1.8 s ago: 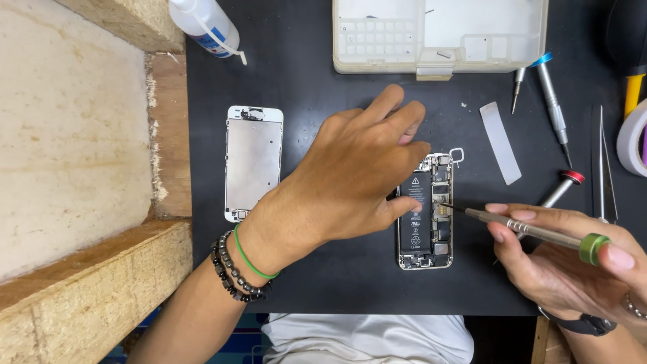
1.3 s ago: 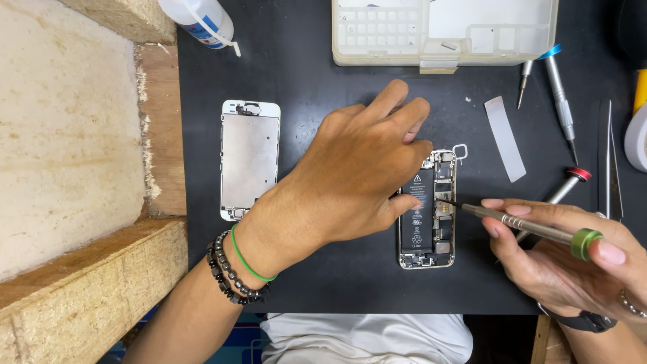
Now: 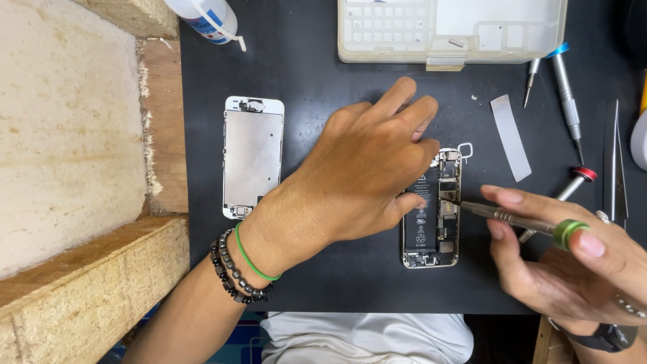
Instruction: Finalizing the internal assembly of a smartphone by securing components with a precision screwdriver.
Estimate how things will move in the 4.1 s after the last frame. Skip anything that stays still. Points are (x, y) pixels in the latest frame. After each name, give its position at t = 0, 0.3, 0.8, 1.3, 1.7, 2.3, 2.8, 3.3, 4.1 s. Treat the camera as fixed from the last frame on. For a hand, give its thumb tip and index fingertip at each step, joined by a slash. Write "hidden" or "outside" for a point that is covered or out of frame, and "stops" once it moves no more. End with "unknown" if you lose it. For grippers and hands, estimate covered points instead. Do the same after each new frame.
green-capped precision screwdriver: (510, 217) (508, 224) (504, 218) (508, 213) (505, 218) (511, 217) (600, 194) (530, 203) (518, 216)
left hand: (418, 204)/(396, 170) (418, 204)/(397, 171) (417, 205)/(398, 171) (479, 110)/(472, 65) (409, 31)/outside (412, 36)/outside (411, 40)/(422, 3) (413, 44)/(430, 3) (412, 46)/(427, 7)
right hand: (510, 230)/(504, 192) (568, 245)/(504, 214) (561, 238)/(495, 216) (492, 218)/(497, 205) (471, 208)/(557, 213) (481, 221)/(570, 223) (561, 182)/outside (499, 186)/(562, 212) (483, 214)/(585, 223)

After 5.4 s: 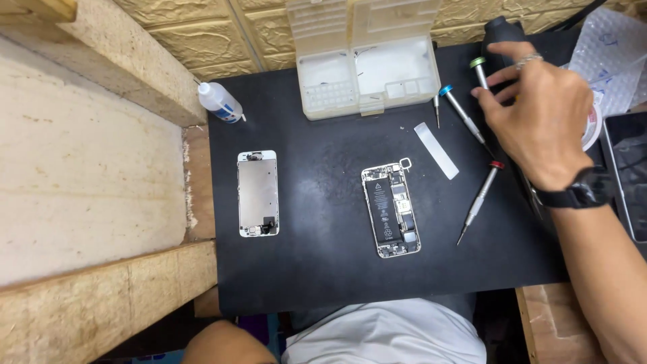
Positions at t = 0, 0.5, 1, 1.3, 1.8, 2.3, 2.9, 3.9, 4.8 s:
green-capped precision screwdriver: (485, 87) (481, 99) (467, 112) stops
red-capped precision screwdriver: (479, 201) (479, 201) (479, 201) (479, 201) (481, 208) (468, 159) (468, 174) (469, 171) (458, 171)
left hand: (189, 362)/(190, 341) (374, 341)/(353, 337) unknown
right hand: (482, 93)/(492, 54) (477, 95)/(486, 65) (505, 95)/(525, 58) (490, 164)/(525, 109) (488, 192)/(501, 143) (470, 156)/(482, 151) (466, 171)/(497, 174) (471, 168)/(494, 162) (472, 177)/(487, 165)

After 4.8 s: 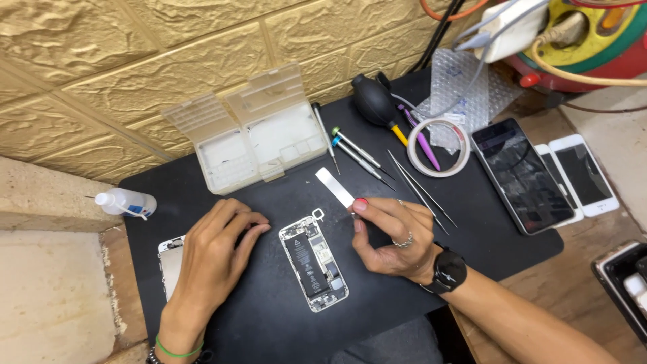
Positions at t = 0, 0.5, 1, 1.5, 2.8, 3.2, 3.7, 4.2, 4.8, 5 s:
red-capped precision screwdriver: (351, 210) (331, 187) (201, 187) (229, 192) (204, 203) (207, 202) (206, 203) (206, 203) (226, 189) (253, 189)
left hand: (266, 223)/(264, 223) (261, 228)/(263, 222) (237, 233)/(256, 236) (246, 226)/(257, 231) (246, 226)/(250, 233) (246, 226)/(253, 231) (244, 227)/(254, 229) (243, 227)/(255, 229) (243, 233)/(250, 233) (251, 238)/(251, 237)
right hand: (359, 215)/(359, 206) (370, 186)/(394, 154) (280, 173)/(288, 140) (293, 186)/(306, 159) (274, 198)/(281, 172) (276, 197)/(283, 171) (276, 197)/(282, 171) (275, 198)/(282, 171) (301, 176)/(313, 148) (318, 178)/(332, 150)

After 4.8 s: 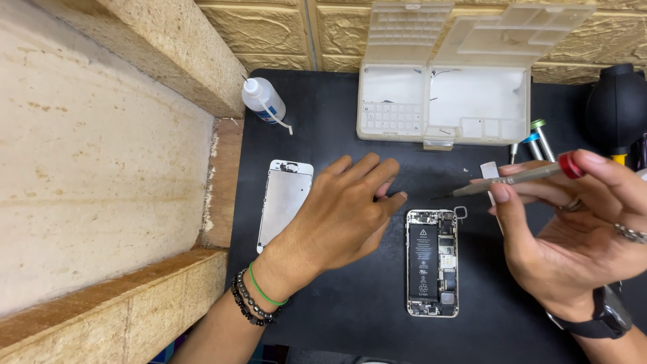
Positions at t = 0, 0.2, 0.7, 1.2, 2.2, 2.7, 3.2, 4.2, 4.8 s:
red-capped precision screwdriver: (506, 181) (521, 191) (515, 204) (501, 211) (492, 214) (487, 216) (484, 216) (479, 218) (476, 220)
left hand: (380, 202)/(389, 206) (388, 212)/(392, 213) (391, 215)/(394, 214) (393, 210)/(401, 210) (393, 207)/(409, 206) stops
right hand: (501, 174)/(580, 156) (513, 184)/(592, 168) (511, 199)/(582, 191) (497, 208)/(570, 210) (483, 209)/(561, 245) (471, 216)/(534, 216) (471, 218)/(498, 203) (470, 226)/(503, 208) (465, 225)/(503, 215)

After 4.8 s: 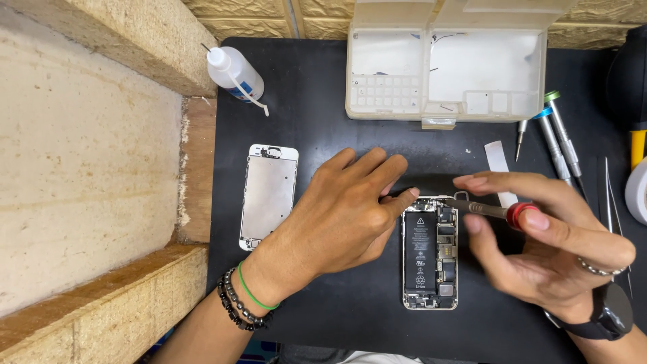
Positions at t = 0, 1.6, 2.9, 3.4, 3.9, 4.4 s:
red-capped precision screwdriver: (482, 209) (499, 209) (539, 175) (538, 175) (591, 169) (474, 30)
right hand: (469, 214)/(516, 205) (463, 209)/(559, 196) (518, 170)/(627, 157) (518, 169)/(625, 156) (563, 168)/(594, 173) (456, 41)/outside

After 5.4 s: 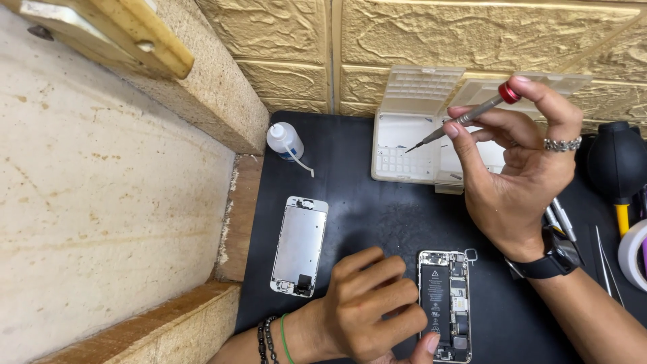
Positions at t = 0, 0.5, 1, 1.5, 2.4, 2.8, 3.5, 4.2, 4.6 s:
red-capped precision screwdriver: (462, 120) (445, 120) (497, 146) (505, 210) (510, 225) (509, 224) (503, 226) (485, 234) (487, 231)
left hand: (436, 330)/(395, 322) (437, 332)/(396, 323) (428, 293)/(413, 285) (436, 251)/(437, 238) (435, 241)/(436, 243) (432, 239)/(423, 255) (435, 253)/(434, 255) (396, 269)/(423, 259) (392, 269)/(410, 263)
right hand: (449, 119)/(509, 87) (432, 123)/(483, 85) (483, 142)/(563, 108) (502, 200)/(564, 178) (490, 220)/(561, 203) (489, 215)/(563, 200) (483, 216)/(550, 198) (460, 225)/(523, 208) (464, 218)/(522, 203)

